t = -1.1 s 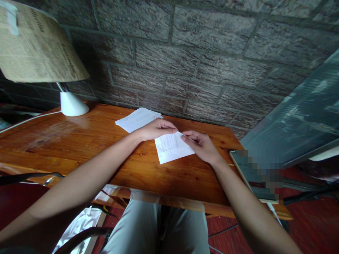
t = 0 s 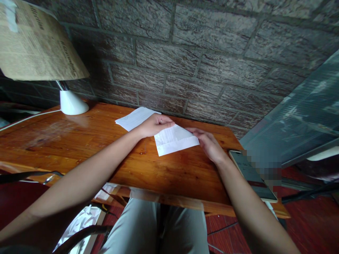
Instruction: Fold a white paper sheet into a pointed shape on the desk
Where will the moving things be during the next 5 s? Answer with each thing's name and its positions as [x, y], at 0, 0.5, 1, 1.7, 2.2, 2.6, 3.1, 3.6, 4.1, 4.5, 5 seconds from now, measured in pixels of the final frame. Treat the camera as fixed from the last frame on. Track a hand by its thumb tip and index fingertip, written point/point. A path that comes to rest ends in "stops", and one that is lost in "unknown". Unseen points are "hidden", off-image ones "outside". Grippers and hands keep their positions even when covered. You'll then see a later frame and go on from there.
white paper sheet being folded: [175, 140] [173, 143] [173, 144] [172, 146] [172, 148] [172, 147] [170, 155] [177, 153] [181, 121] [184, 124] [186, 124]
left hand: [177, 125]/[175, 130] [178, 128]/[176, 132] [178, 130]/[177, 132] [176, 135]/[176, 136] [176, 137]/[174, 139] [175, 136]/[174, 136] [181, 140]/[177, 144] [182, 139]/[179, 143] [175, 123]/[172, 121] [179, 126]/[178, 122] [185, 135]/[185, 131]
right hand: [191, 133]/[183, 131] [182, 139]/[179, 138] [182, 139]/[180, 139] [181, 142]/[180, 141] [184, 140]/[180, 143] [188, 139]/[184, 145] [186, 142]/[183, 146] [190, 133]/[189, 130] [193, 136]/[199, 117] [187, 139]/[190, 124] [192, 128]/[190, 132]

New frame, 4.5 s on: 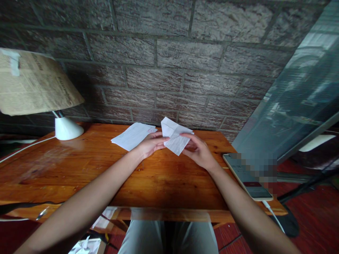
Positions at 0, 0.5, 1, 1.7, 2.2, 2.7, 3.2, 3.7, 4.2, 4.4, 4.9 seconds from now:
left hand: [171, 139]/[171, 134] [177, 146]/[178, 142] [177, 144]/[178, 143] [176, 143]/[176, 137] [177, 143]/[177, 137] [174, 138]/[173, 133] stops
right hand: [180, 150]/[181, 135] [183, 139]/[182, 142] [185, 138]/[185, 141] [179, 143]/[179, 144] [180, 142]/[180, 144] [181, 140]/[184, 130] [183, 139]/[183, 139] [188, 134]/[185, 134] [175, 146]/[174, 144] [175, 147]/[173, 143] [174, 150]/[172, 145]

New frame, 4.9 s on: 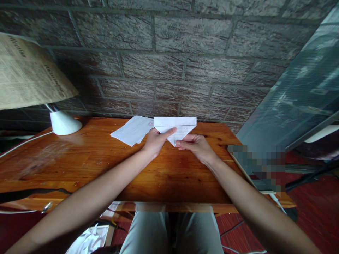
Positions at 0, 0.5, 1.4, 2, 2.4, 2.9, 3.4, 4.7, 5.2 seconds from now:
right hand: [177, 143]/[174, 138] [174, 147]/[172, 141] [177, 144]/[173, 142] [175, 143]/[174, 144] [180, 136]/[179, 139] [183, 133]/[184, 136] [179, 139]/[179, 138] [187, 130]/[189, 136] [188, 130]/[188, 131]

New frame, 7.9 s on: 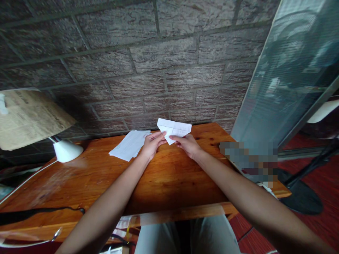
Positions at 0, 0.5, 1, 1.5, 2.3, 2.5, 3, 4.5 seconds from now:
white paper sheet being folded: [173, 130] [172, 131] [170, 132] [169, 134] [168, 137] [173, 141] [175, 139] [178, 132]
left hand: [166, 132]/[166, 132] [164, 130]/[164, 131] [159, 127]/[159, 131] [169, 135]/[168, 133] [170, 140]/[167, 132] [173, 144]/[171, 135] [170, 139]/[168, 135] [173, 139]/[174, 136]
right hand: [169, 138]/[171, 136] [169, 138]/[170, 136] [167, 139]/[168, 137] [165, 141]/[166, 138] [176, 132]/[177, 125] [174, 139]/[173, 136] [173, 140]/[172, 138] [176, 131]/[177, 131]

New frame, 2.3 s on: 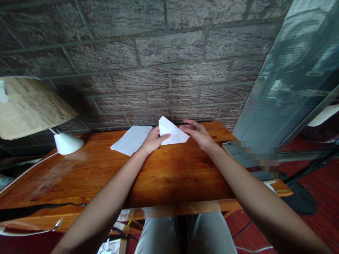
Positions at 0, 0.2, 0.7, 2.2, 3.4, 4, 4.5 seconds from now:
white paper sheet being folded: [172, 133] [176, 137] [178, 136] [181, 128] [169, 138] stops
left hand: [173, 135]/[170, 128] [176, 140]/[174, 131] [173, 135]/[171, 131] [176, 135]/[177, 132] [168, 127]/[168, 128] stops
right hand: [180, 128]/[181, 122] [177, 135]/[176, 132] [176, 136]/[175, 134] [180, 127]/[180, 127] [177, 136]/[176, 131] [175, 138]/[174, 133] [175, 138]/[174, 133]

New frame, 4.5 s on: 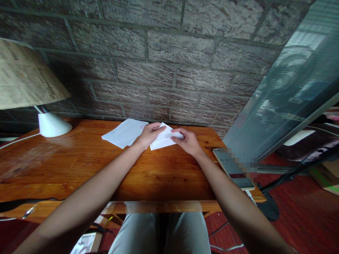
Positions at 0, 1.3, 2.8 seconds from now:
right hand: [172, 137]/[171, 132] [180, 129]/[175, 127] [196, 141]/[192, 138]

